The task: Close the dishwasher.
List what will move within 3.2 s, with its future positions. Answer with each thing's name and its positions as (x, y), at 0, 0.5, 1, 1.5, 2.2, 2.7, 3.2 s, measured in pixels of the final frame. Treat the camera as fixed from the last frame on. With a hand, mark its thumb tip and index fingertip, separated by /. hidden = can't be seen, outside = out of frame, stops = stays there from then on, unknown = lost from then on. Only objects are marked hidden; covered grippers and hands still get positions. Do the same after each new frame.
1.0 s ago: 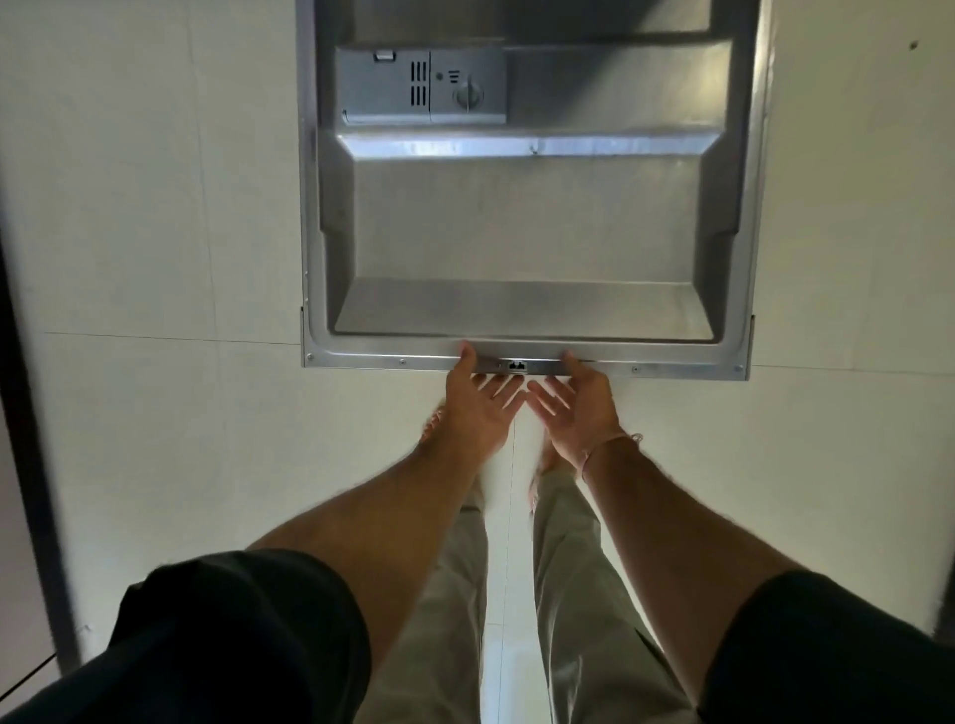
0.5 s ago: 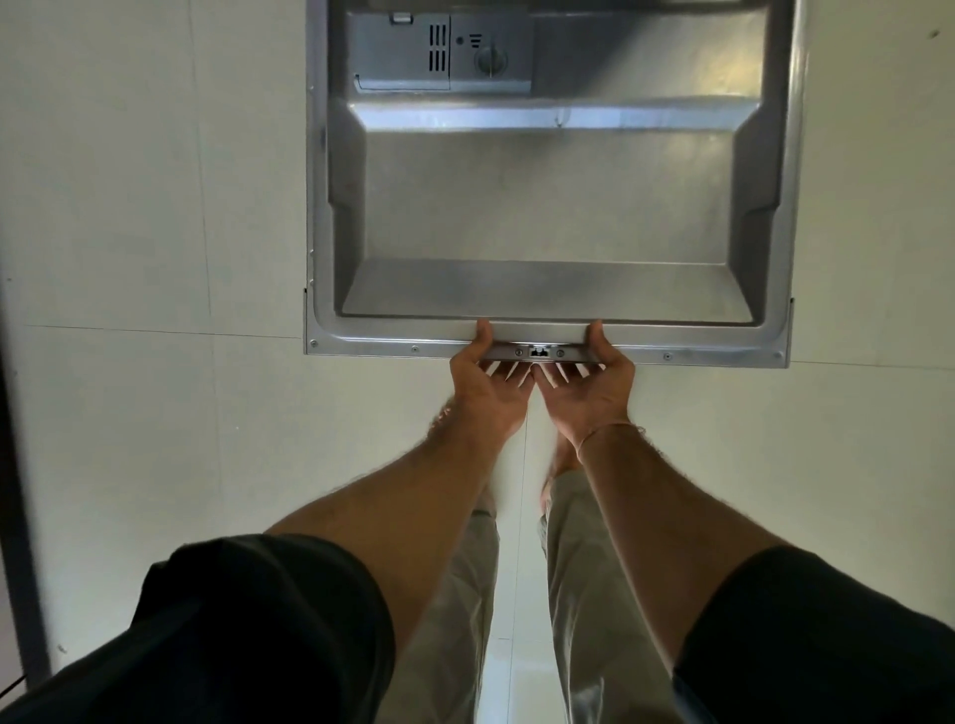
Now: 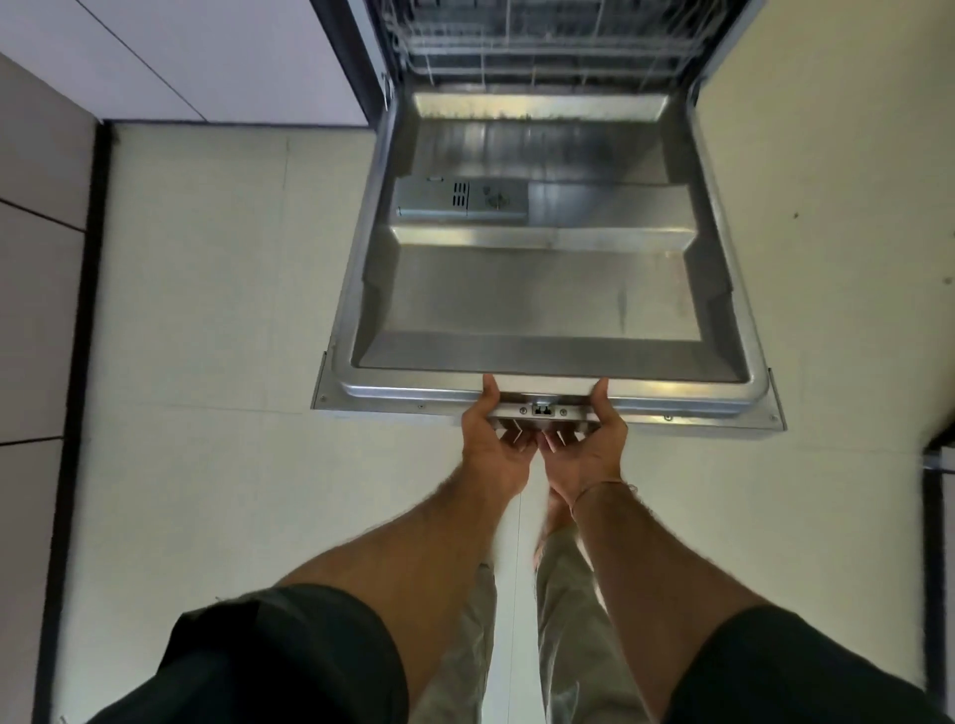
stainless steel dishwasher door: (545, 246) (587, 101) outside outside outside outside outside
left hand: (503, 374)/(518, 394) (507, 191)/(540, 238) outside outside outside unknown
right hand: (589, 379)/(569, 392) (685, 197)/(632, 221) outside outside outside outside outside

